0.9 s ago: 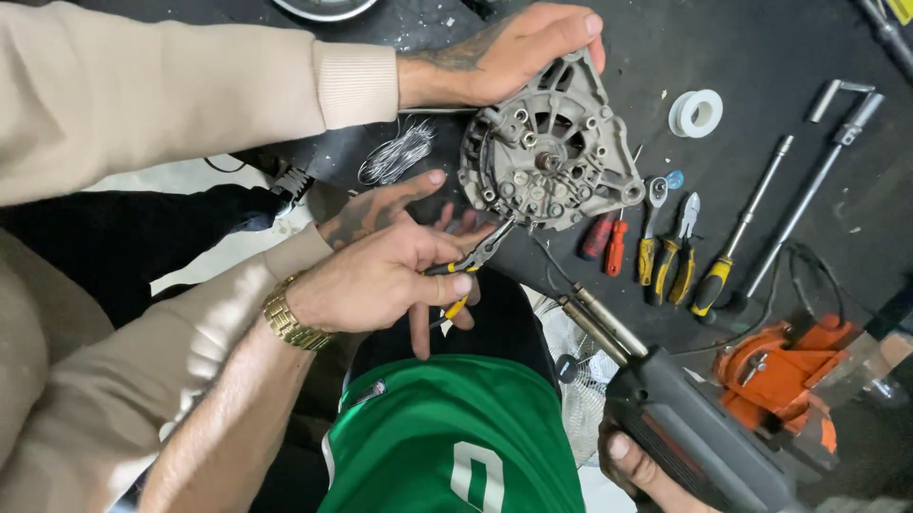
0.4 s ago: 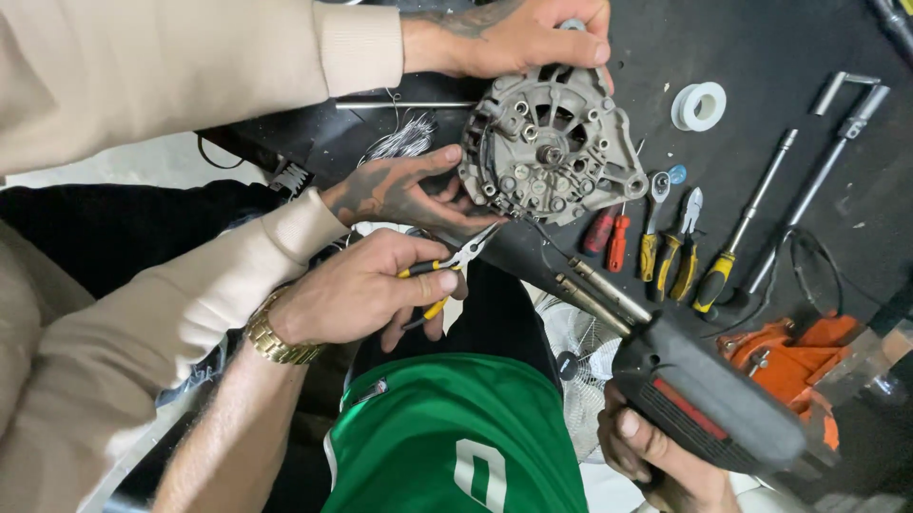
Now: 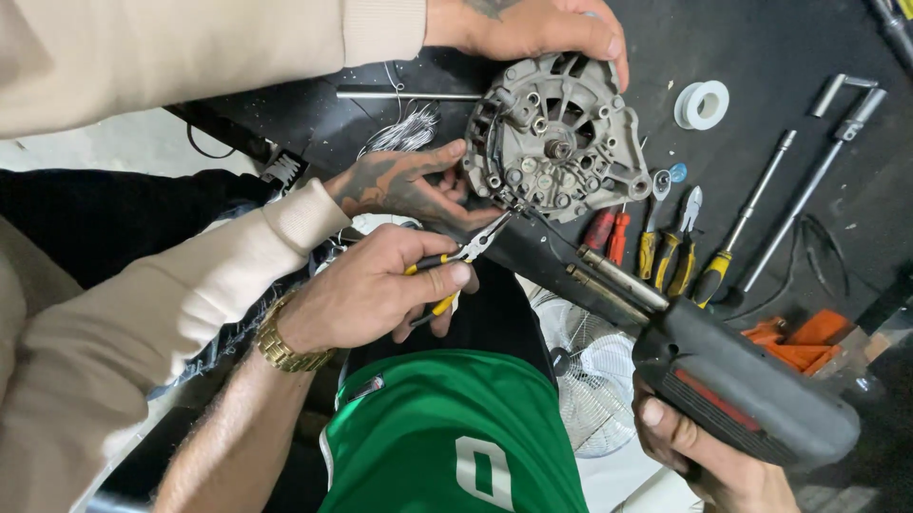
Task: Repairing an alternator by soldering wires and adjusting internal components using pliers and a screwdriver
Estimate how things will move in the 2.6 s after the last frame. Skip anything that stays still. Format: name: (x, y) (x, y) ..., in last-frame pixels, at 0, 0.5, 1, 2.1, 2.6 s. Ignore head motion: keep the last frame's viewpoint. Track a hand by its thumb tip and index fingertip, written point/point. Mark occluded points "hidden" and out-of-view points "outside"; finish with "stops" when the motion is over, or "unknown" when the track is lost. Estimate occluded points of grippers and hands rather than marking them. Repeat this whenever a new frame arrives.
yellow-handled needle-nose pliers: (462, 258) (484, 287) (490, 296) (497, 259) (499, 258)
dark gray soldering gun: (710, 368) (724, 370) (730, 366) (727, 367) (727, 373)
left hand: (472, 272)/(467, 300) (500, 302)/(477, 324) (500, 314)/(509, 326) (515, 272)/(499, 304) (514, 271)/(484, 305)
right hand: (648, 404)/(645, 405) (661, 402)/(663, 361) (663, 401)/(668, 367) (659, 401)/(656, 389) (661, 402)/(658, 376)

